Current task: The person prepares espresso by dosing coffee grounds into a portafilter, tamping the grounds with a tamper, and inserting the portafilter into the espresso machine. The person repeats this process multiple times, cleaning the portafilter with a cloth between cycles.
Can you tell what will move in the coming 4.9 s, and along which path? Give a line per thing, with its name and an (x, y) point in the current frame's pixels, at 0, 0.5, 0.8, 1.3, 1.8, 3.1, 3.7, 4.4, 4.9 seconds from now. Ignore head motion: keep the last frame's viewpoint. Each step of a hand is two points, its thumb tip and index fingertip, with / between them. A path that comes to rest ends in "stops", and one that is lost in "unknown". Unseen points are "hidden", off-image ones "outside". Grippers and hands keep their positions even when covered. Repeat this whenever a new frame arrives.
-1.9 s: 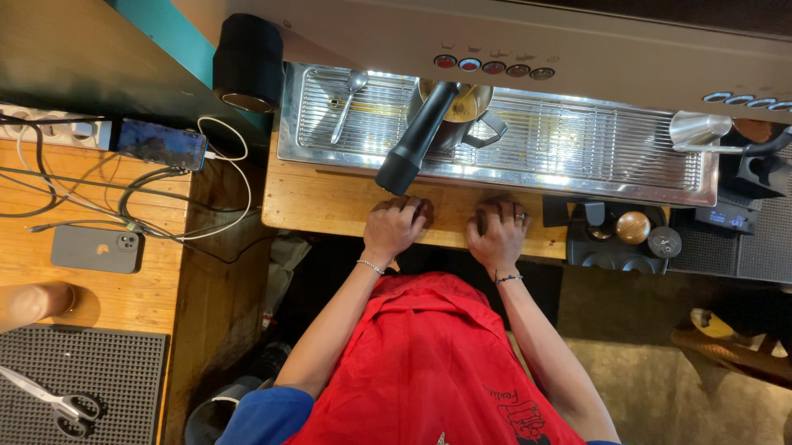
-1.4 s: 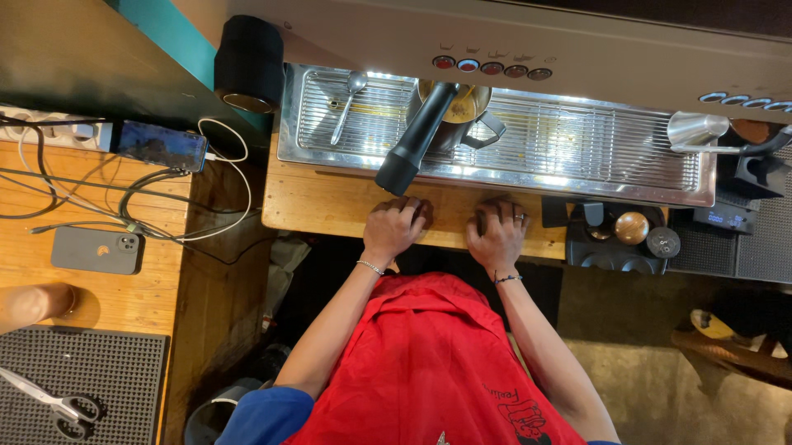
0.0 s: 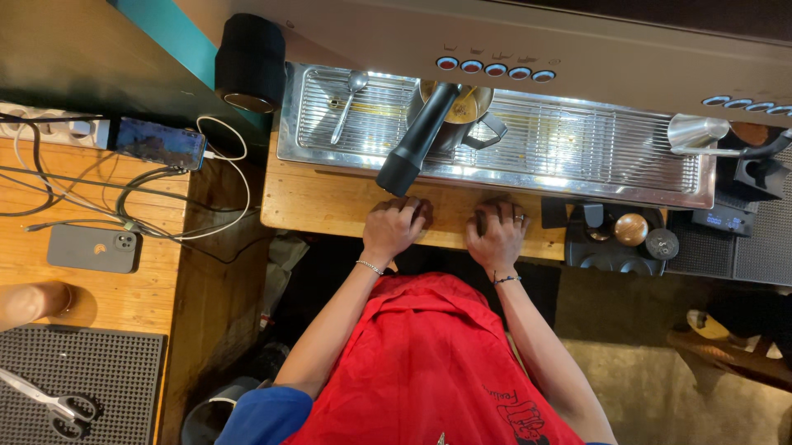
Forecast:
portafilter with black handle: (429, 119) (429, 119) (429, 119) (429, 119) (429, 119) (429, 119) (429, 119) (410, 96) (382, 161)
dark metal pitcher: (454, 117) (454, 117) (454, 117) (454, 117) (454, 117) (475, 112) (534, 120) stops
left hand: (423, 212)/(417, 201) (423, 211)/(418, 201) (423, 211)/(418, 200) (425, 211)/(418, 199) (426, 208)/(421, 197) (427, 206)/(418, 200) (428, 207)/(418, 200) (414, 200)/(403, 208) (350, 234)/(362, 243)
right hand: (477, 217)/(479, 208) (477, 217)/(479, 209) (477, 218)/(479, 208) (477, 218)/(478, 208) (480, 217)/(483, 206) (527, 121)/(516, 126) (585, 178)/(580, 177) (370, 87)/(377, 119) (330, 202)/(345, 216)

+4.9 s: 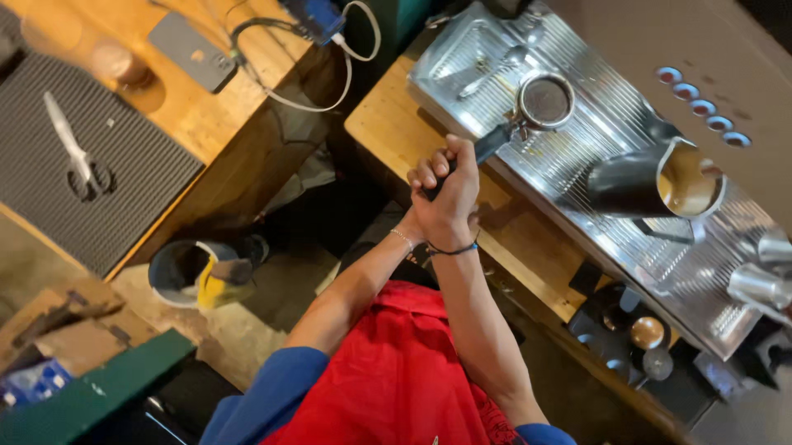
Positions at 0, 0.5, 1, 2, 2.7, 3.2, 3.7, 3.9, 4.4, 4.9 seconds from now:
portafilter with black handle: (501, 135) (254, 211) (167, 258) (210, 242) (228, 242) (216, 238) (212, 243) (213, 253) (202, 259) (229, 239)
brown and yellow cloth: (223, 282) (223, 282) (223, 273) (210, 405) (220, 386) (222, 354) (220, 344) (229, 282) (218, 261) (237, 285)
left hand: (415, 183)/(423, 196) (254, 270)/(224, 275) (217, 293)/(208, 290) outside outside/(175, 442) (192, 421)/(172, 401) (188, 360)/(170, 346) (211, 295)/(189, 293) (159, 279)/(151, 282) (130, 317)/(113, 312)
right hand: (447, 137)/(450, 157) (233, 276)/(253, 279) (170, 299)/(186, 301) (215, 263)/(211, 252) (234, 258)/(232, 248) (217, 260)/(213, 249) (219, 274)/(214, 269) (219, 284)/(213, 280) (205, 294)/(200, 290) (241, 277)/(234, 272)

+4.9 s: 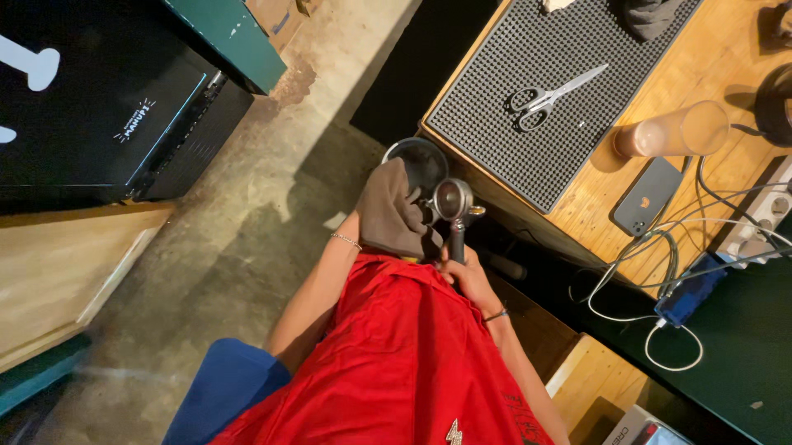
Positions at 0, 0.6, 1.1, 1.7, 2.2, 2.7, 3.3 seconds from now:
portafilter with black handle: (457, 226) (446, 223) (461, 217) (513, 268) (487, 407) outside outside
brown and yellow cloth: (395, 213) (401, 197) (402, 233) (422, 205) stops
left hand: (399, 176)/(398, 153) (423, 189)/(452, 176) (411, 208)/(416, 209) (461, 211)/(479, 189) (506, 411)/(508, 410) outside outside
right hand: (439, 268)/(444, 261) (444, 278)/(445, 266) (452, 262)/(453, 256) (475, 311)/(484, 299) (438, 422)/(449, 417) outside outside

